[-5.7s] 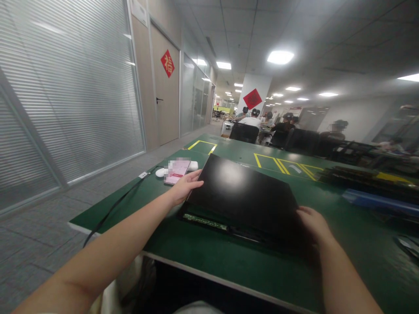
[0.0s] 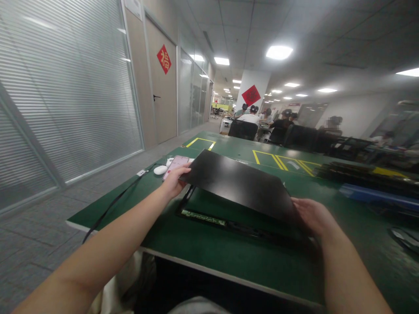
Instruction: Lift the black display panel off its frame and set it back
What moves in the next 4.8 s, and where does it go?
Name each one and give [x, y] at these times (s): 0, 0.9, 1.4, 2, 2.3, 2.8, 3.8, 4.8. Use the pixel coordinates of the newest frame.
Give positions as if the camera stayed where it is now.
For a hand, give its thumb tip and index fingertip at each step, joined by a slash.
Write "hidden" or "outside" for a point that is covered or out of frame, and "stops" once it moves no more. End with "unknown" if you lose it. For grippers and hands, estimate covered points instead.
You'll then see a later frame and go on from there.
black display panel: [237, 185] [238, 191] stops
left hand: [192, 171]/[195, 164] [197, 181]/[195, 172] [199, 184]/[197, 175] [200, 185]/[197, 176] [199, 185]/[197, 176] [200, 185]/[197, 177] [203, 185]/[201, 175] [202, 182]/[201, 175]
right hand: [296, 201]/[290, 196] [302, 202]/[299, 200] [302, 205]/[299, 202] [300, 207]/[297, 204] stops

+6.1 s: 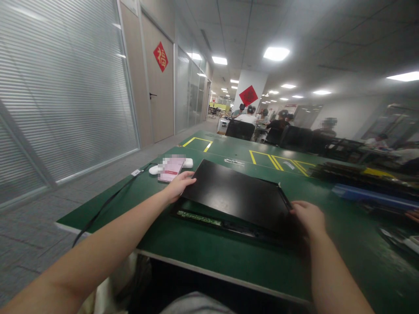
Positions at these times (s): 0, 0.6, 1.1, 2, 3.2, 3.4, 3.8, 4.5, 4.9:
left hand: [199, 181]/[197, 174] [197, 185]/[197, 181] [188, 186]/[195, 185] [188, 186]/[195, 185] [190, 186]/[196, 187] [190, 186]/[196, 186] [188, 188]/[197, 183] [194, 211]/[205, 198] [194, 212]/[206, 199]

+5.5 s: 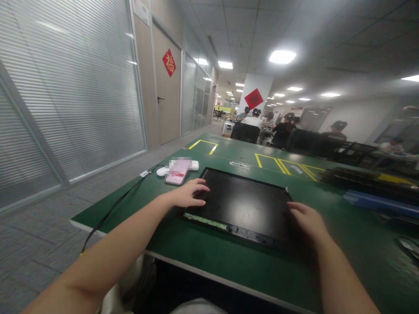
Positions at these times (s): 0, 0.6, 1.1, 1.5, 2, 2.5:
left hand: [203, 204]/[209, 192] [194, 190]/[203, 185] [200, 187]/[203, 176] [205, 186]/[200, 177] [206, 188]/[205, 179] [206, 185]/[206, 176]

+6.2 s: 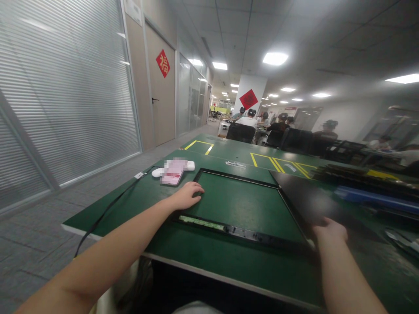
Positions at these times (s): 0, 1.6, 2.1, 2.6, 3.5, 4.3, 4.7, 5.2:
black display panel: hidden [282, 184] [260, 187] [234, 187] [232, 190] [236, 195] stops
left hand: [203, 198]/[205, 195] [205, 186]/[205, 179] [202, 179]/[203, 174] [192, 172]/[197, 166] [196, 178]/[198, 172] [201, 185]/[202, 179] stops

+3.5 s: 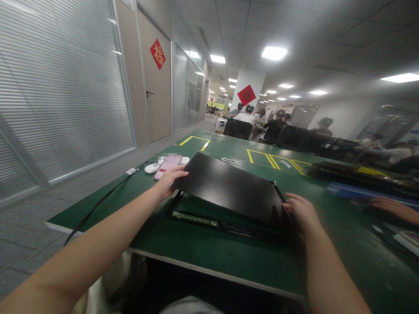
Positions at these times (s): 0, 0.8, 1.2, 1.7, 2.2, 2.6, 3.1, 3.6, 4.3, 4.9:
left hand: [190, 175]/[193, 169] [196, 182]/[197, 176] [196, 182]/[196, 175] [197, 182]/[197, 176] [196, 180]/[197, 173] [197, 182]/[198, 174] [198, 184]/[196, 177] [199, 185]/[197, 177] [198, 184]/[194, 175] [198, 184]/[194, 175]

